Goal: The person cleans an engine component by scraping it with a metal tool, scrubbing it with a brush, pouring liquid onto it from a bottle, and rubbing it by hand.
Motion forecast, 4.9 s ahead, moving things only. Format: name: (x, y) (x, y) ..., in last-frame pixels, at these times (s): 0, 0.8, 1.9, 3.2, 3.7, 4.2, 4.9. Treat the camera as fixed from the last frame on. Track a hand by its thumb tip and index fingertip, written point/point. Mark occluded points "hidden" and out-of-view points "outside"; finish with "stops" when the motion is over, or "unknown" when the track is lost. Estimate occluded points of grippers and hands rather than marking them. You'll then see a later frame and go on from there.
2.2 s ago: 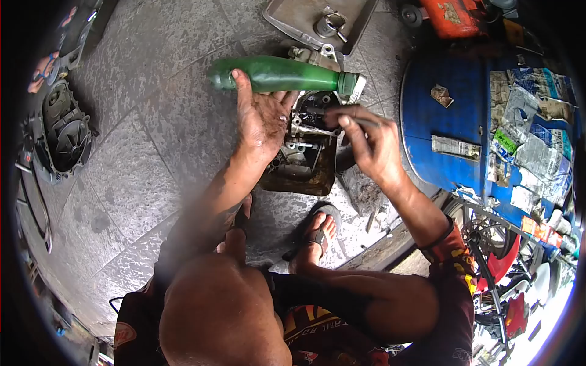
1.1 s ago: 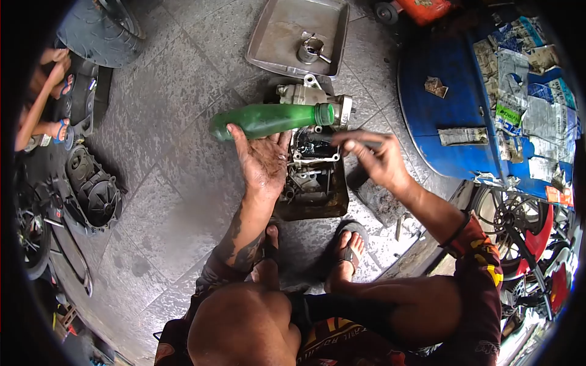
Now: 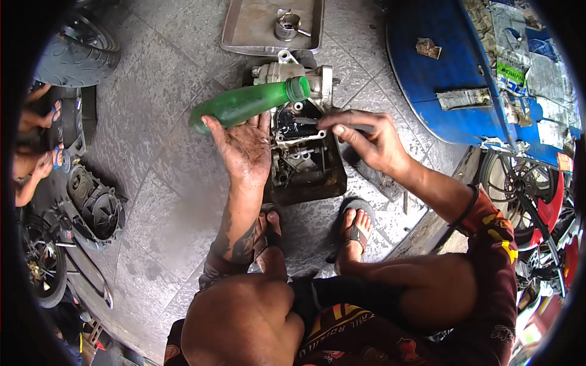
green plastic bottle: (249, 102) (246, 104) (328, 133) (446, 142) stops
thin metal scraper: (331, 124) (373, 114) (394, 181) stops
wooden-handled wire brush: hidden hidden hidden (411, 183) (411, 183) (412, 178) (444, 213)
silver engine cylinder head: (295, 101) (295, 101) (295, 101) (295, 101) (295, 101) (295, 101) (265, 107)
dark rectangular drain pan: (304, 156) (304, 156) (304, 156) (304, 156) (304, 156) (304, 156) (281, 150)
left hand: (201, 119)/(234, 92) (202, 118)/(237, 93) (262, 122)/(310, 107) (228, 104)/(228, 97) (249, 110)/(305, 70) (259, 76)/(264, 43) (253, 64)/(255, 56)
right hand: (336, 127)/(326, 123) (381, 114)/(370, 120) (408, 149)/(407, 148) (437, 143)/(451, 137) (426, 187)/(437, 179) (408, 195)/(418, 189) (435, 231)/(444, 227)

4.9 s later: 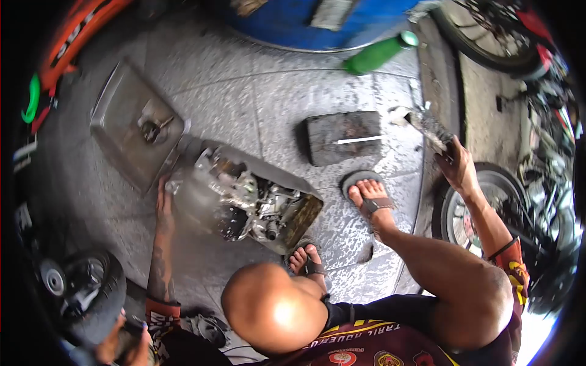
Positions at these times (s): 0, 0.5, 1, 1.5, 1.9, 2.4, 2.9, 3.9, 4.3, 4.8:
wooden-handled wire brush: (432, 134) (424, 169) (319, 199) (386, 197) (429, 187) (473, 203) (456, 237) (463, 240) (472, 239) (435, 243)
silver engine cylinder head: (212, 194) (213, 193) (214, 193) (285, 209) (345, 205) (395, 198) (426, 225) (415, 209) stops
dark rectangular drain pan: (256, 201) (256, 203) (255, 205) (326, 211) (379, 206) (426, 211) stops
right hand: (437, 155)/(445, 143) (416, 188)/(425, 191) (308, 218)/(318, 204) (382, 217)/(386, 211) (423, 205)/(426, 199) (462, 210)/(460, 210) (444, 252)/(444, 246) (445, 252)/(460, 243) (452, 252)/(468, 240) (418, 258)/(435, 245)

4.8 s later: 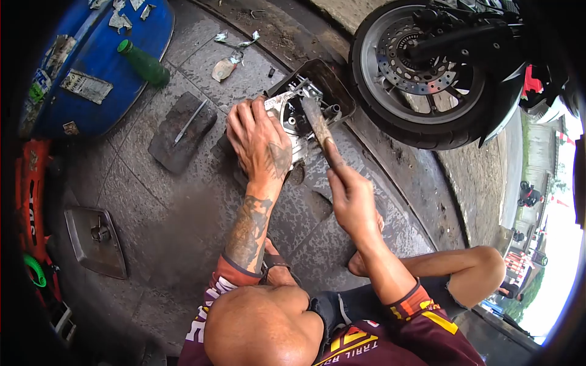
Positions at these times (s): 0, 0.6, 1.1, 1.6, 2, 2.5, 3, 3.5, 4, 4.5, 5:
wooden-handled wire brush: (323, 135) (320, 127) (307, 103) (317, 133) (322, 125) (306, 93) (323, 122) (317, 122) (318, 113) (304, 119) (301, 92)
right hand: (331, 170)/(329, 137) (331, 166)/(327, 135) (318, 134)/(316, 107) (325, 168)/(320, 135) (330, 160)/(328, 130) (317, 137)/(312, 108) (335, 158)/(331, 131) (332, 161)/(327, 134) (322, 148)/(323, 119) (307, 155)/(307, 124) (314, 138)/(311, 110)

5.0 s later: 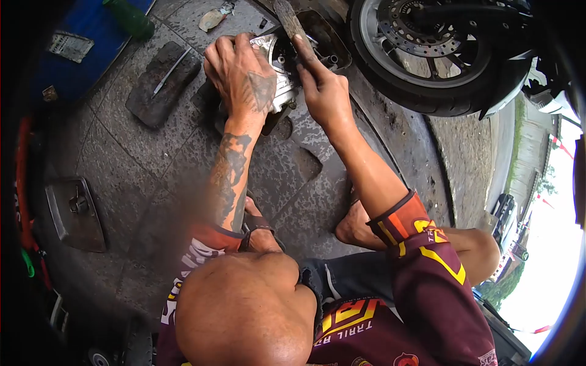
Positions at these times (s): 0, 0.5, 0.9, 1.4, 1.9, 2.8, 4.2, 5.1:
wooden-handled wire brush: (296, 35) (321, 75) (321, 75) (290, 27) (301, 75) (301, 49) (317, 73) (317, 77)
left hand: (258, 48)/(250, 42) (261, 46)/(251, 40) (262, 49)/(253, 38) (256, 43)/(244, 35) (260, 47)/(251, 39) (242, 38)/(227, 26) (260, 27)/(241, 39) (268, 26)/(244, 40)
right hand: (307, 83)/(305, 55) (324, 107)/(323, 75) (326, 101)/(324, 73) (311, 73)/(305, 43) (306, 118)/(306, 85) (314, 92)/(312, 63) (324, 103)/(324, 71) (329, 112)/(322, 81)

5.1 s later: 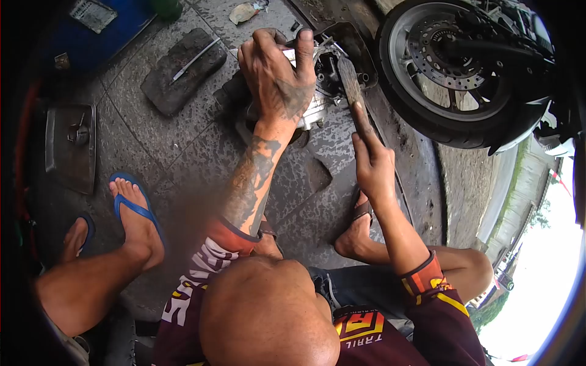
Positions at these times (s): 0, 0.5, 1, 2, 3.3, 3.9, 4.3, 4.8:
thin metal scraper: (195, 60) (195, 60) (195, 60) hidden (323, 70) (334, 77) (348, 89) (329, 164)
wooden-handled wire brush: (353, 96) (335, 44) (396, 4) (347, 151) stops
silver engine cylinder head: (304, 84) (295, 78) (302, 80) (331, 76) (306, 82) (303, 83) (306, 83) (299, 87)
left hand: (316, 35)/(283, 42) (316, 31)/(283, 45) (284, 31)/(273, 39) (262, 101)/(257, 86) (305, 58)/(290, 42) (302, 57)/(287, 42) (306, 59)/(289, 42) outside/(126, 5)
right hand: (355, 131)/(355, 100) (339, 85)/(341, 53) (387, 41)/(404, 10) (339, 147)/(342, 118) (349, 70)/(342, 82) (365, 63)/(355, 92) (367, 73)/(359, 102) (305, 180)/(315, 167)

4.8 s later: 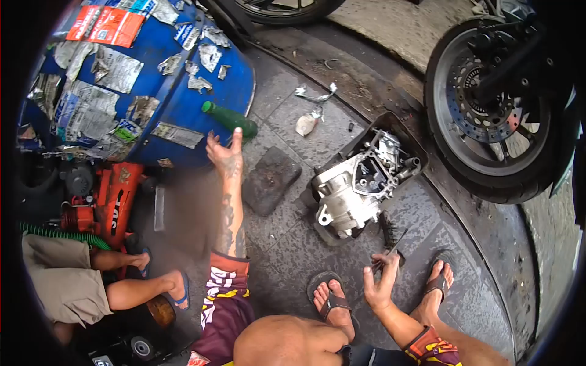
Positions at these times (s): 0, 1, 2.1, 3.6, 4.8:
green plastic bottle: (231, 120) (375, 188) (462, 225) (462, 217) (453, 183)
thin metal scraper: (390, 251) hidden (374, 254) stops
left hand: (240, 130)/(208, 132) (342, 169)/(359, 147) (371, 219)/(374, 189) (386, 157)/(376, 140) (355, 159)/(359, 149)
right hand: (366, 267)/(373, 256) (399, 268)/(406, 204) (446, 233)/(477, 201) (441, 223)/(475, 194) (425, 194)/(454, 157)

